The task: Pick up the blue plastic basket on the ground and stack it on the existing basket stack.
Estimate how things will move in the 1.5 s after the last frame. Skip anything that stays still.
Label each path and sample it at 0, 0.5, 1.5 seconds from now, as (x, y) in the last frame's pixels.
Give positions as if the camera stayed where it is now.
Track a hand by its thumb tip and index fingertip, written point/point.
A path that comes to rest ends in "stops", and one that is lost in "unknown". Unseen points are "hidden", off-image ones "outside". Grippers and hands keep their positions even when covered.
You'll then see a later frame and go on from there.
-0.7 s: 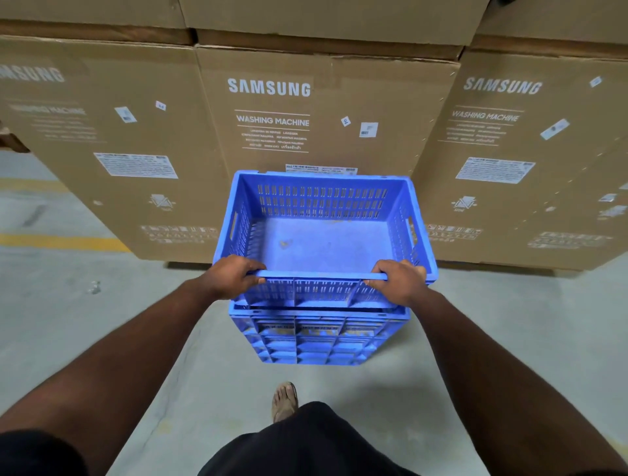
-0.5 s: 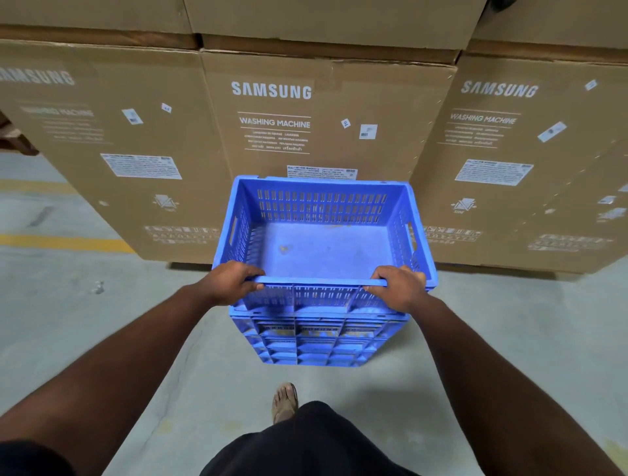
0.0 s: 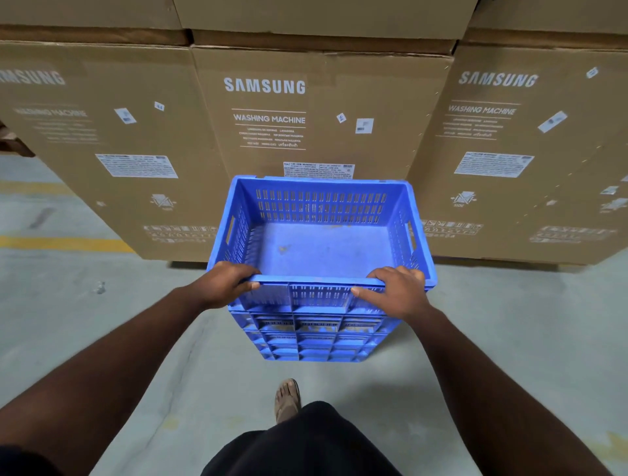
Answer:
left hand: (261, 281)/(253, 284) (261, 268)/(264, 270) (260, 268)/(227, 243)
right hand: (357, 285)/(370, 284) (376, 265)/(381, 281) (394, 273)/(411, 254)

